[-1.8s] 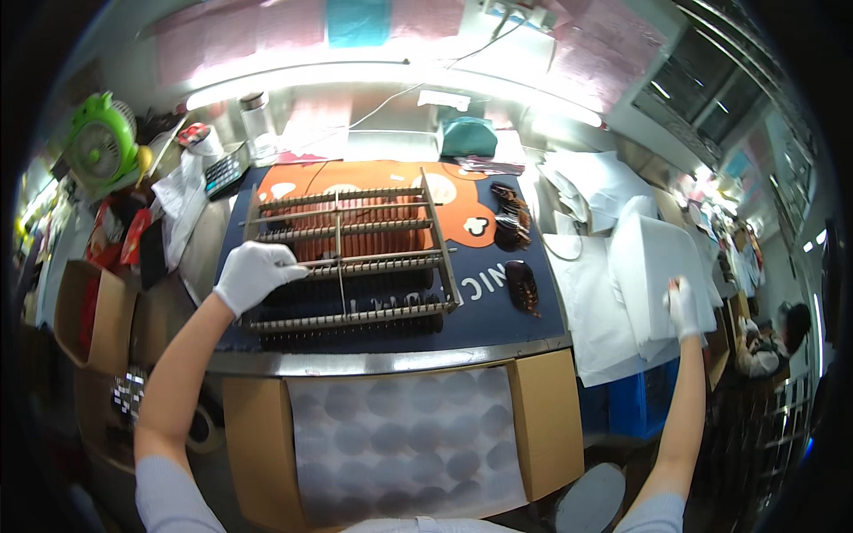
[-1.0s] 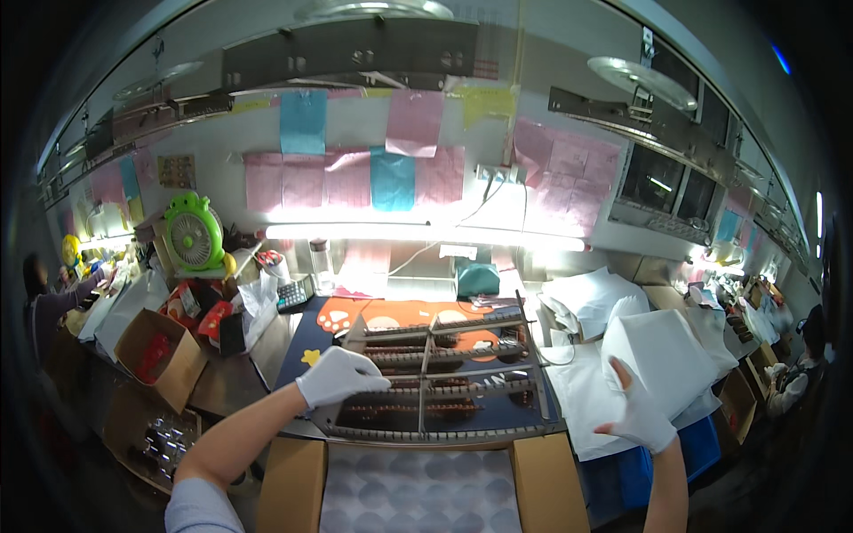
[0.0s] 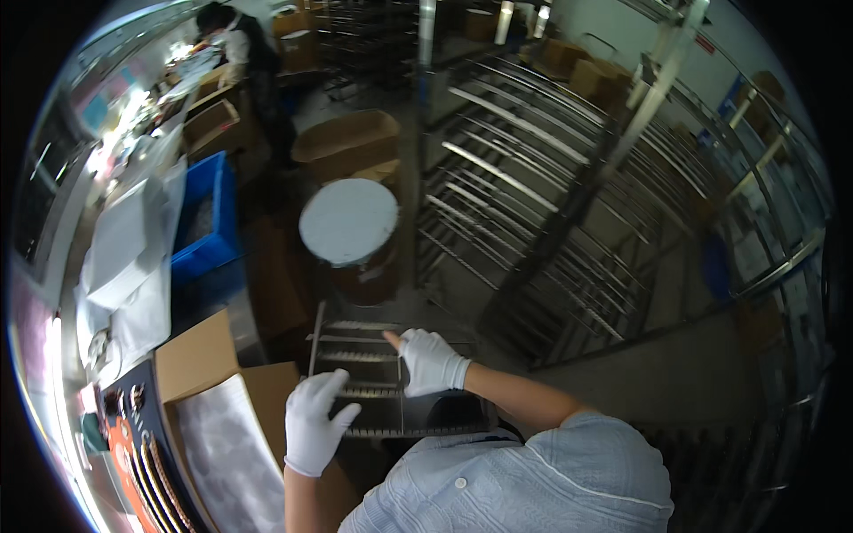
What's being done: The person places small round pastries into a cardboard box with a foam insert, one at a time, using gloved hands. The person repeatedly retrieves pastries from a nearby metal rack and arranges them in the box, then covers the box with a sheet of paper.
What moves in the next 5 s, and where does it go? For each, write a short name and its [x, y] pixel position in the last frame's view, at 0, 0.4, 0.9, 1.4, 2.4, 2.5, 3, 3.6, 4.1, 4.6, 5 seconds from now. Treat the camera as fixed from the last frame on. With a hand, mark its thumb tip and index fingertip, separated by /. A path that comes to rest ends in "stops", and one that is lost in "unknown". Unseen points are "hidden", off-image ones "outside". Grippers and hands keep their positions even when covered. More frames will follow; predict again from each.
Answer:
slotted metal rack: [396, 377] [562, 350] [618, 276] hidden hidden hidden hidden hidden hidden hidden hidden
stack of brown round lenses: [168, 485] [168, 485] [168, 485] [168, 485] [184, 496] [186, 499] [203, 521] [203, 527] [248, 532] outside [266, 531]
left hand: [356, 409]/[345, 387] outside outside outside [217, 513]/[204, 532] [217, 514]/outside [215, 520]/[200, 528] [191, 511]/outside [244, 521]/[236, 528] [275, 525]/[274, 528] [260, 526]/[256, 527]
right hand: [408, 384]/[389, 333] [583, 360]/[581, 309] [645, 276]/[645, 242] [334, 417]/[317, 412] [169, 449]/[161, 456] [168, 452]/[165, 461] [200, 529]/[192, 522] [181, 505]/[190, 504] [247, 504]/[252, 501] [236, 505]/[234, 493] [201, 417]/[200, 404]

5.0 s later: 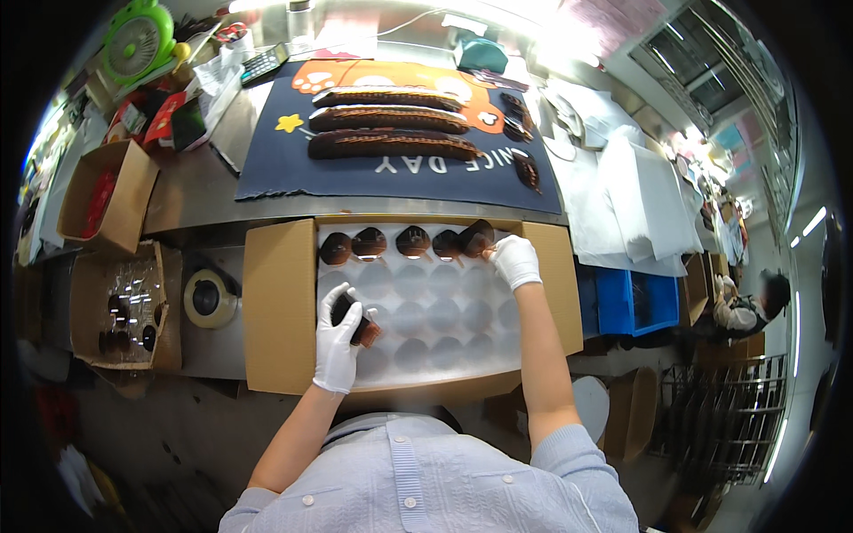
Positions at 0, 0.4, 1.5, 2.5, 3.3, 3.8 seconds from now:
stack of brown round lenses: [352, 318] [367, 313] [369, 320] [322, 321] [332, 361] [491, 347]
left hand: [356, 306]/[350, 288] [376, 307]/[369, 285] [380, 319]/[369, 299] [313, 309]/[303, 283] [276, 294]/[280, 270] [360, 347]/[363, 328]
right hand: [482, 253]/[494, 254] [392, 330]/[393, 327] [403, 345]/[401, 340] [498, 329]/[508, 330] [366, 383]/[373, 377] [509, 362]/[515, 365]

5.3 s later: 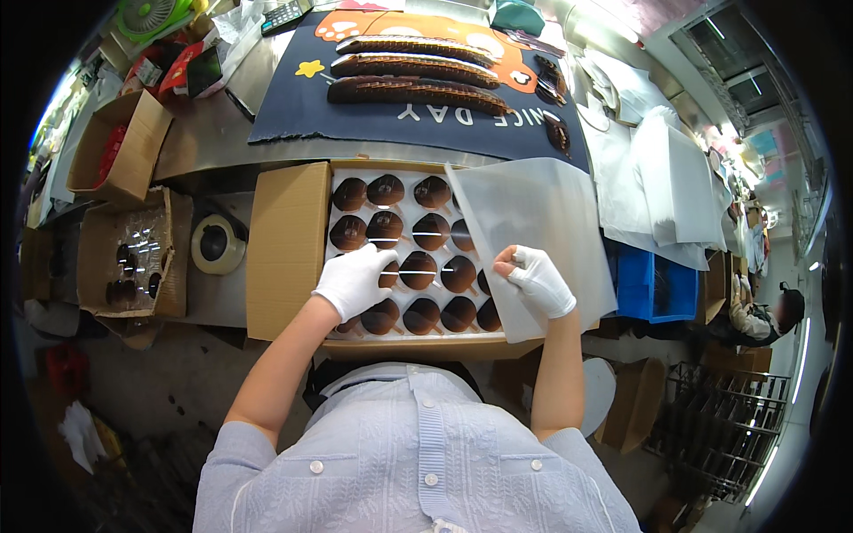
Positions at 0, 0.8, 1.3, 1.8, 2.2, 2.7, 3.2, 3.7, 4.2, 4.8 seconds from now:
stack of brown round lenses: [417, 93] [417, 93] [417, 93] [412, 98] [335, 103] [333, 195] [355, 284] [362, 261] [366, 268] [355, 312]
translucent white sheet: [533, 243] [436, 254] [431, 252] [434, 260] stops
left hand: [390, 289]/[394, 257] [365, 267]/[352, 213] [415, 290]/[417, 245] [341, 117]/[315, 90] [333, 126]/[322, 92] [343, 196]/[334, 169] [358, 269]/[360, 250] [363, 256]/[357, 223] [359, 259]/[369, 241] [352, 293]/[362, 271]
right hand: [495, 264]/[496, 269] [498, 253]/[502, 240] [458, 225]/[465, 190] [483, 112]/[485, 98] [331, 84]/[339, 80] [374, 204]/[372, 203] [378, 221]/[390, 220] [523, 220]/[529, 224] [391, 287]/[397, 284] [501, 250]/[511, 253]

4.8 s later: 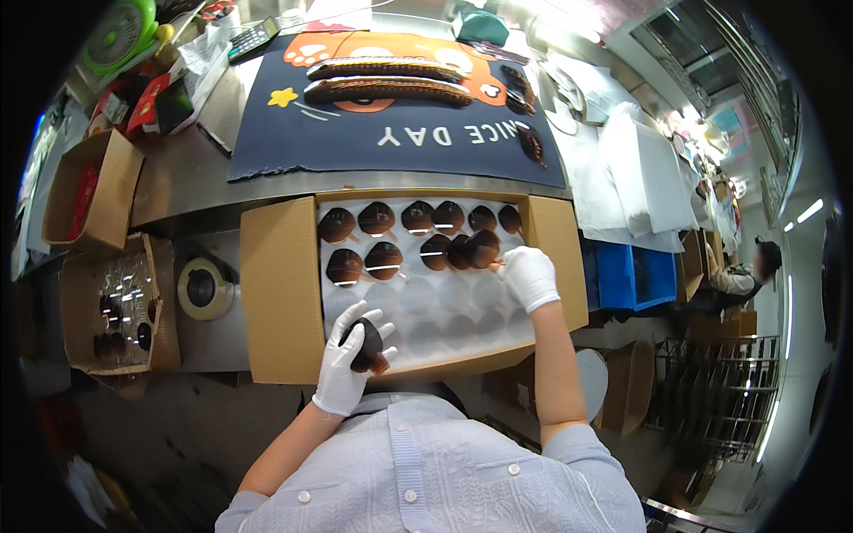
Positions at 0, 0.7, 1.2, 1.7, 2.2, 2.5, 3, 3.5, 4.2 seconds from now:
stack of brown round lenses: [364, 345] [333, 320] [309, 310] [368, 334] [460, 331] [527, 317] hidden hidden hidden
left hand: [357, 326]/[361, 303] [327, 303]/[333, 283] [282, 293]/[291, 265] [377, 320]/[379, 307] [289, 290]/[287, 263] [357, 341]/[353, 319] [388, 333]/[390, 312] [428, 275]/[429, 245] [457, 260]/[444, 215]
right hand: [489, 263]/[498, 265] [389, 335]/[394, 329] [493, 306]/[506, 309] [388, 358]/[391, 352] [481, 343]/[487, 343] [534, 330]/[538, 325] [494, 334]/[487, 312] [524, 301]/[522, 289] [632, 195]/[633, 198]

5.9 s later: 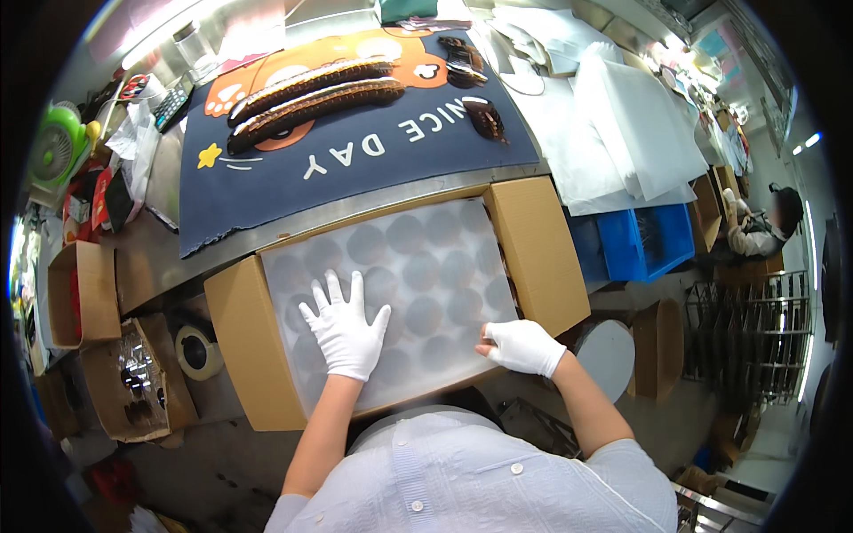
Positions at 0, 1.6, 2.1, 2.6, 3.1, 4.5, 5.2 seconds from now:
stack of brown round lenses: [315, 108] [259, 192] [320, 326] [326, 368] [328, 338] [335, 359] [271, 366]
left hand: [382, 310]/[353, 274] [249, 204]/[214, 197] [326, 334]/[305, 300] [316, 361]/[312, 335] [322, 335]/[309, 307] [336, 357]/[326, 338] [247, 361]/[250, 335]
right hand: [479, 349]/[490, 343] [257, 152]/[265, 161] [348, 332]/[351, 327] [354, 253]/[371, 250] [386, 317]/[390, 310] [362, 376]/[366, 366] [442, 326]/[462, 322]

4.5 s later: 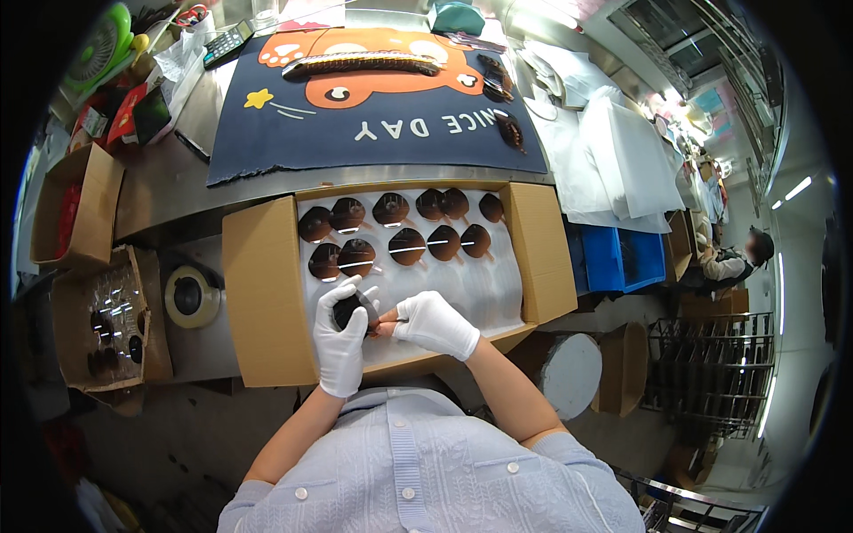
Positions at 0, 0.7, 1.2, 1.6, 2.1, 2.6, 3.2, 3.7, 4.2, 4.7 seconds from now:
stack of brown round lenses: [355, 313] [287, 311] [362, 322] [360, 328] [358, 343] [504, 307] hidden hidden hidden hidden
left hand: [360, 308]/[353, 287] [267, 298]/[273, 273] [361, 307]/[364, 293] [367, 319]/[369, 307] [226, 280]/[252, 255] [304, 290]/[327, 278] [415, 332]/[409, 293] [403, 340]/[406, 317] [374, 291]/[349, 252] [382, 284]/[356, 249]
right hand: [380, 333]/[381, 326] [452, 299]/[469, 298] [389, 348]/[385, 339] [378, 354]/[378, 345] [379, 358]/[387, 354] [512, 322]/[519, 324] [494, 270]/[500, 270] [480, 331]/[487, 328] [481, 278]/[492, 278] [475, 213]/[474, 214]

